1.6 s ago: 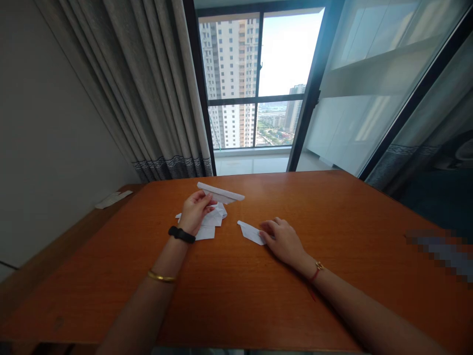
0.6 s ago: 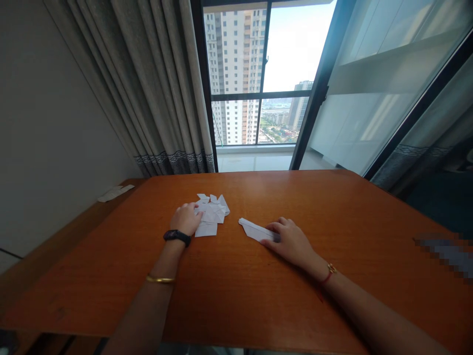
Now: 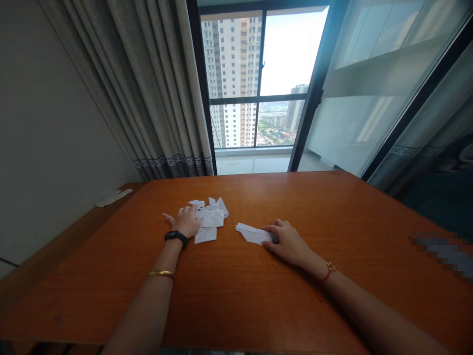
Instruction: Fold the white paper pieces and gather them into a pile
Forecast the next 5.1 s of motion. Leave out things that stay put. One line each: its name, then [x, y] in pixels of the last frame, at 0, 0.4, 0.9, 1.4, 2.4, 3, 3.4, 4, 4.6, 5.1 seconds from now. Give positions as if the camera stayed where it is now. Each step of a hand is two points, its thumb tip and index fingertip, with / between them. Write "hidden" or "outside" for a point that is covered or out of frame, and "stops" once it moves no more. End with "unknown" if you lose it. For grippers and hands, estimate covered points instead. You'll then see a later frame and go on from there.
long folded white paper boat: [194, 211] [198, 202] [249, 223] hidden hidden hidden hidden hidden hidden hidden
left hand: [196, 216]/[199, 207] [193, 206]/[193, 208] [249, 227]/[247, 225] [247, 240]/[249, 221] [243, 237]/[241, 235] [243, 240]/[241, 242] [244, 237]/[243, 236] [246, 239]/[247, 217] [240, 245]/[248, 226] [240, 236]/[242, 238]
right hand: [265, 242]/[262, 231] [268, 240]/[262, 231] [267, 226]/[264, 219] [267, 248]/[266, 235] [262, 238]/[262, 236] [266, 235]/[266, 237] [269, 232]/[270, 233] [265, 227]/[265, 228] [264, 234]/[262, 229] [261, 235]/[261, 234]

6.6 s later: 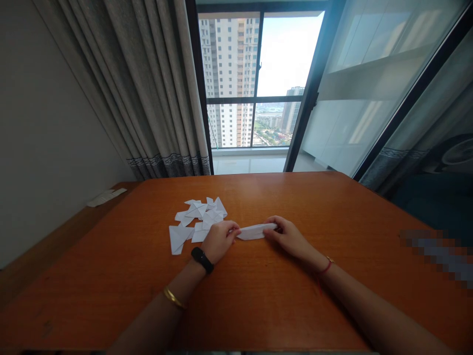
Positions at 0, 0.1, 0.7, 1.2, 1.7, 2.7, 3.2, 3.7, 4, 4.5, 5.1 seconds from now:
stack of long folded white paper boats: [255, 232] [255, 231] [289, 189] [288, 187] stops
square folded white paper: [212, 219] [212, 219] [212, 219] [212, 219] [212, 219] [252, 231] [256, 225] [256, 231] [250, 238] [246, 235] [248, 234]
square folded white paper with pointed flap: hidden hidden hidden hidden hidden [198, 208] [238, 228] [243, 241] [243, 239] [245, 235] [246, 234]
left hand: [240, 229]/[241, 235] [240, 229]/[240, 233] [223, 230]/[225, 214] [226, 237]/[231, 234] [214, 222]/[202, 223] [197, 205]/[193, 193] [228, 216]/[231, 216] [235, 222]/[236, 226] [238, 224]/[235, 227] [242, 238]/[234, 212] [238, 238]/[237, 242]
right hand: [267, 230]/[265, 227] [266, 229]/[264, 227] [298, 187]/[297, 186] [297, 184]/[306, 176] [259, 226]/[259, 215] [255, 232]/[257, 228] [263, 234]/[257, 230] [257, 229]/[254, 230] [253, 233]/[250, 245] [254, 237]/[258, 242] [252, 240]/[254, 237]

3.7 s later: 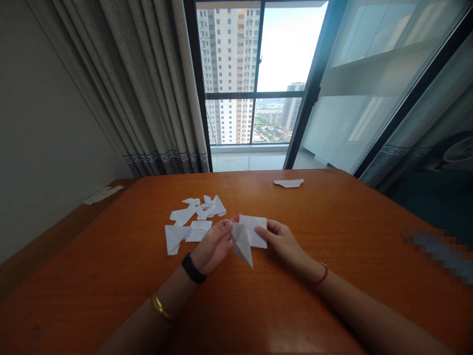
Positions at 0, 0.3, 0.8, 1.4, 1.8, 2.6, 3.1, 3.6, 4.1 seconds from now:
square folded white paper: [254, 231] [248, 238] [244, 234] [246, 234] [250, 232] [260, 225] [258, 227] [261, 220] [263, 224]
square folded white paper: [198, 231] [198, 231] [198, 231] [198, 231] [198, 231] [233, 229] [235, 238] [233, 225] [243, 220]
left hand: [233, 222]/[234, 227] [236, 224]/[233, 227] [240, 238]/[232, 211] [236, 238]/[235, 242] [230, 229]/[230, 231] [219, 235]/[227, 235] [232, 239]/[227, 224] [231, 231]/[226, 228] [236, 229]/[231, 225]
right hand: [256, 229]/[253, 230] [252, 233]/[248, 246] [252, 237]/[256, 242] [251, 240]/[253, 236] [254, 231]/[259, 236] [262, 220]/[263, 226] [260, 223]/[258, 224] [264, 220]/[268, 226] [261, 222]/[263, 227]

